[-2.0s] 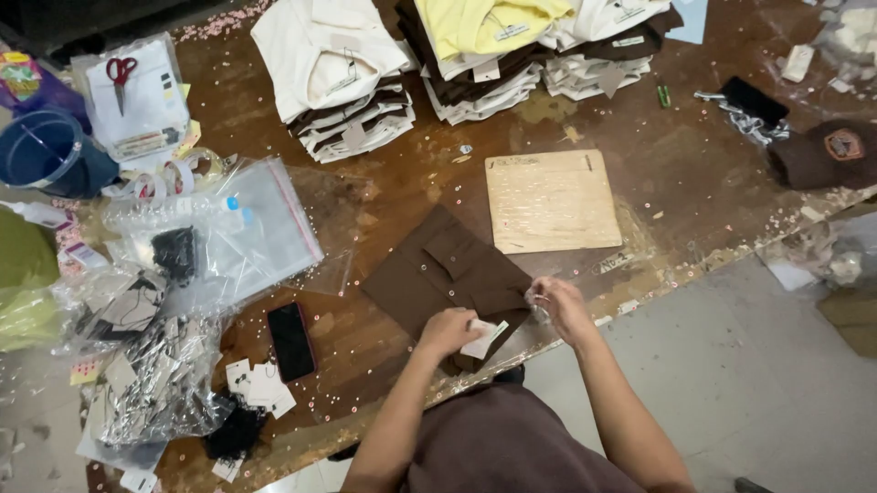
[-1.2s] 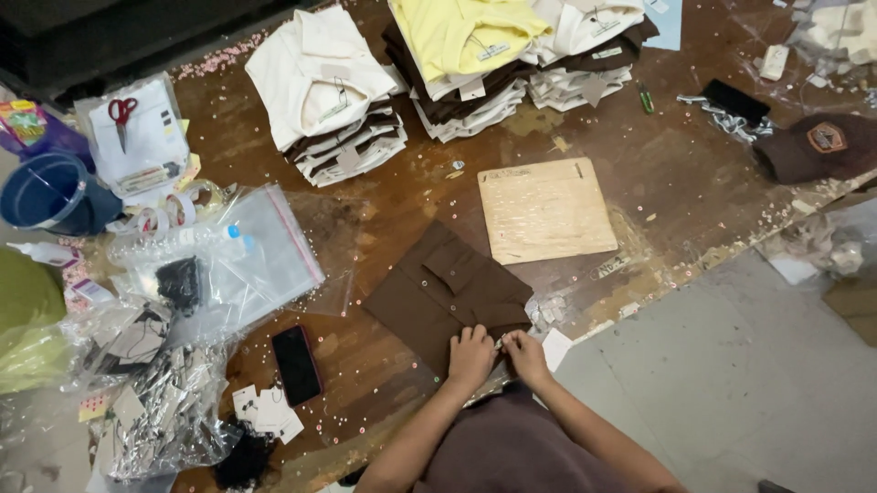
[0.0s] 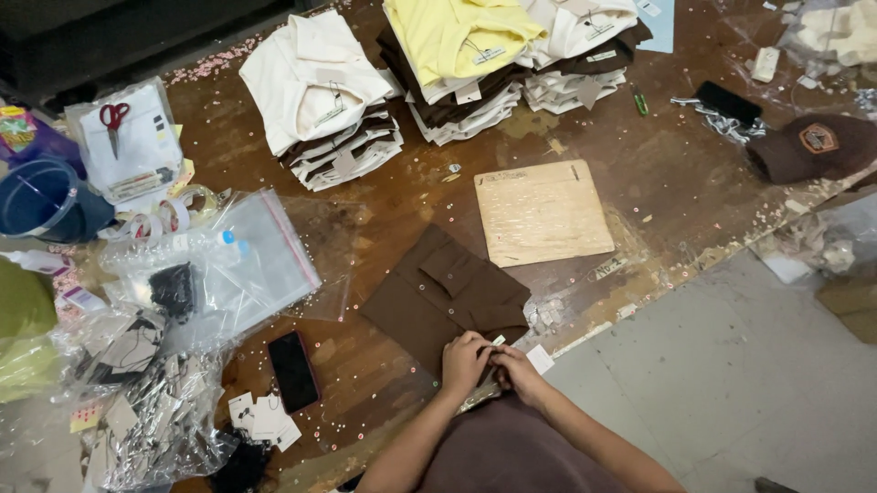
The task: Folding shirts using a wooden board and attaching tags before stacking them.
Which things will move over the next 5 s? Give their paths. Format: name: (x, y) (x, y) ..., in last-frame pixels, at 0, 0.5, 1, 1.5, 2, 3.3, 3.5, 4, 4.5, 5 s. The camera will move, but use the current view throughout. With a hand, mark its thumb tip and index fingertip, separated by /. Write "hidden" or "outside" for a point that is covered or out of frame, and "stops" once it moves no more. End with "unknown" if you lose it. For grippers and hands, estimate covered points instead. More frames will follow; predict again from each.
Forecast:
folded brown shirt: (440, 301) (440, 301) (440, 301) (440, 301) (440, 301) (440, 301) (440, 301) (446, 303) (438, 268) (398, 189)
white paper hang tag: (539, 360) (529, 365) (520, 370) (509, 376) (508, 378) (466, 323) (459, 315) (457, 319) (442, 287) (403, 217)
left hand: (489, 350)/(490, 348) (461, 323)/(462, 328) (463, 325)/(435, 307) (492, 346)/(486, 313) (491, 345)/(490, 316) (483, 359)/(483, 344) (467, 358)/(468, 348) (457, 346)/(426, 361) (431, 305)/(410, 292) (386, 238)/(355, 219)
right hand: (494, 359)/(489, 354) (492, 385)/(498, 383) (507, 366)/(508, 363) (500, 346)/(498, 343) (496, 347)/(493, 347) (488, 320)/(471, 304) (475, 313)/(470, 287) (479, 282)/(481, 279) (473, 245)/(476, 234) (450, 174)/(450, 151)

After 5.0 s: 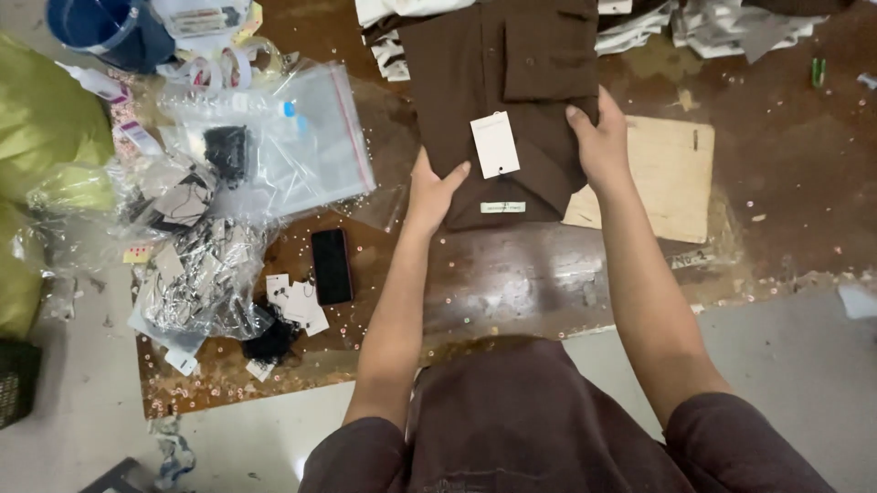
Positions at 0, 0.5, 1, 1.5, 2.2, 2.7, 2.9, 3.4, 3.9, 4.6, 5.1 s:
folded brown shirt: (503, 110) (491, 256) (602, 199) outside outside outside outside hidden hidden hidden hidden
white paper hang tag: (495, 144) (488, 284) (586, 229) outside outside outside outside hidden hidden hidden hidden
left hand: (473, 165)/(441, 132) (475, 292)/(443, 269) (573, 232)/(558, 205) outside outside (670, 230)/(675, 204) (684, 312)/(704, 297) outside outside outside outside
right hand: (571, 107)/(580, 76) (537, 260)/(545, 246) (657, 203)/(656, 186) outside outside (692, 218)/(703, 201) (680, 318)/(709, 297) outside outside outside outside

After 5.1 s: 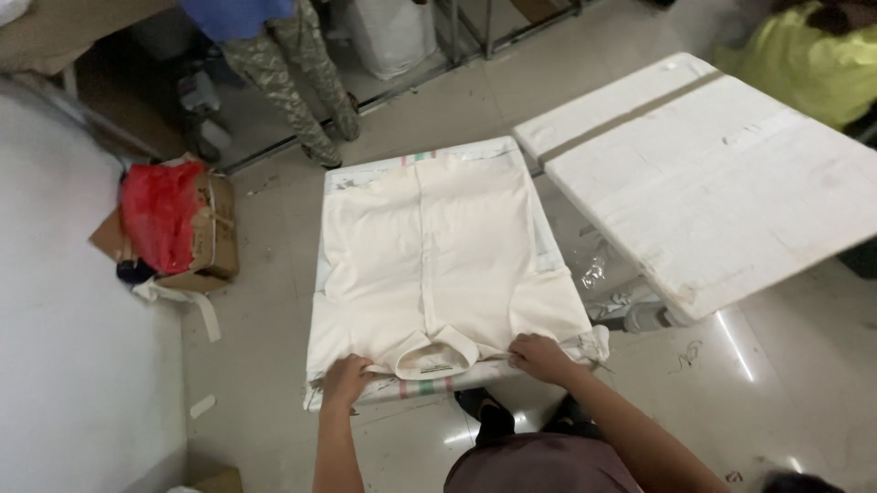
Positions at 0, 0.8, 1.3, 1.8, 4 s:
white long-sleeved shirt: (436, 267) (595, 345) outside (865, 487) outside
left hand: (371, 373)/(374, 367) (652, 401)/(644, 387) (840, 458)/(835, 450) outside outside
right hand: (511, 358)/(512, 357) (827, 476)/(811, 484) outside outside unknown

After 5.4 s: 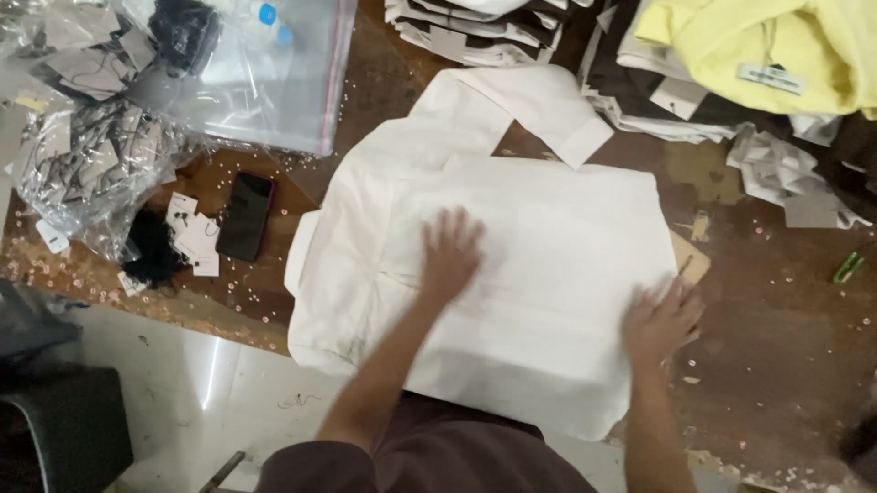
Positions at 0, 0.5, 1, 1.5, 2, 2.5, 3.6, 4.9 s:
wooden folding board: (688, 260) (695, 275) (733, 328) (362, 270) (361, 253) stops
white long-sleeved shirt: (493, 267) (493, 267) (493, 267) (493, 267) (493, 267) (494, 293) (512, 278) (502, 254)
left hand: (480, 251)/(483, 226) (555, 306)/(555, 277) (372, 312)/(373, 298) (248, 322)/(254, 304) (243, 339)/(242, 324) (321, 405)/(322, 387) (307, 360)/(301, 352) (362, 213)/(355, 200)
right hand: (643, 286)/(673, 269) (681, 256)/(694, 263) (693, 323)/(702, 320) (393, 228)/(408, 219) (532, 428)/(547, 428) (526, 441)/(515, 406) (491, 385)/(510, 377) (606, 251)/(615, 228)

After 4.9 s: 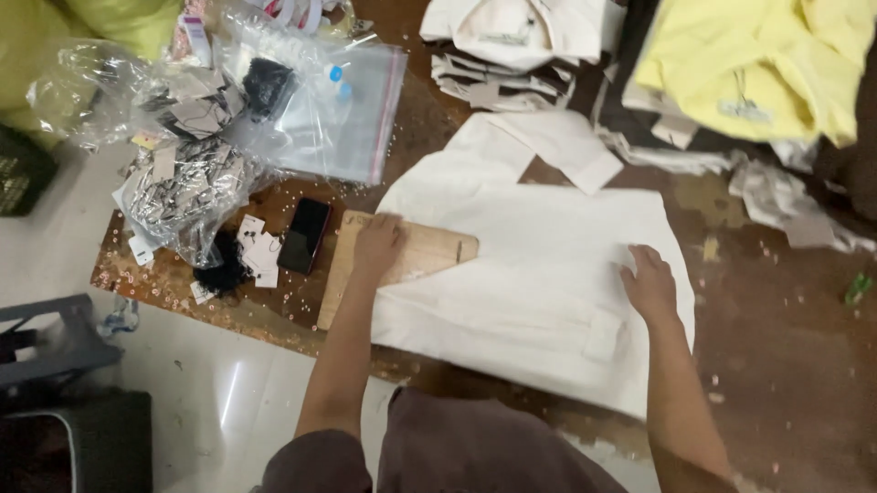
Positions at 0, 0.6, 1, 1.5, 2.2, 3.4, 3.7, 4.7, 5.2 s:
white long-sleeved shirt: (528, 274) (520, 267) (519, 307) (510, 303) (504, 315) (521, 320) stops
left hand: (407, 233)/(401, 223) (418, 202)/(415, 192) (397, 291)/(393, 285) (393, 288)/(391, 282) (423, 290)/(441, 299) (590, 366)/(587, 341) (671, 440)/(654, 379) (670, 439)/(665, 392) (668, 435)/(663, 388)
right hand: (623, 269)/(630, 250) (636, 257)/(639, 250) (611, 321)/(620, 309) (533, 177)/(566, 175) (465, 279)/(499, 255) (708, 347)/(734, 327) (676, 329)/(688, 299) (681, 347)/(691, 310) (678, 345)/(691, 308)

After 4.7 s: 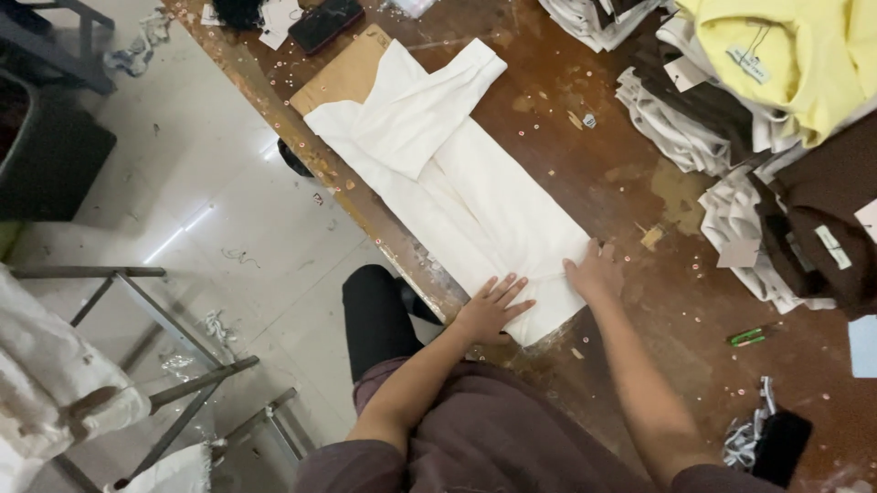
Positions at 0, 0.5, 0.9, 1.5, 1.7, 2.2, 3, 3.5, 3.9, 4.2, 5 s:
white long-sleeved shirt: (452, 192) (452, 192) (452, 192) (452, 192) (452, 192) (459, 192) (437, 170) (439, 172) (439, 172) (437, 166) (405, 148)
left hand: (512, 340)/(534, 302) (513, 341)/(534, 301) (514, 340)/(534, 300) (514, 338)/(535, 299) (514, 338)/(536, 299) (516, 320)/(534, 293) (453, 256)/(442, 248) (501, 304)/(503, 273) (492, 315)/(491, 268) (478, 299)/(485, 263) (419, 229)/(428, 221)
right hand: (569, 261)/(597, 243) (568, 261)/(598, 243) (566, 260)/(598, 241) (565, 262)/(599, 242) (566, 260)/(599, 241) (572, 253)/(589, 248) (529, 254)/(528, 238) (525, 268)/(508, 245) (527, 262)/(509, 244) (517, 246)/(506, 238) (472, 183)/(471, 178)

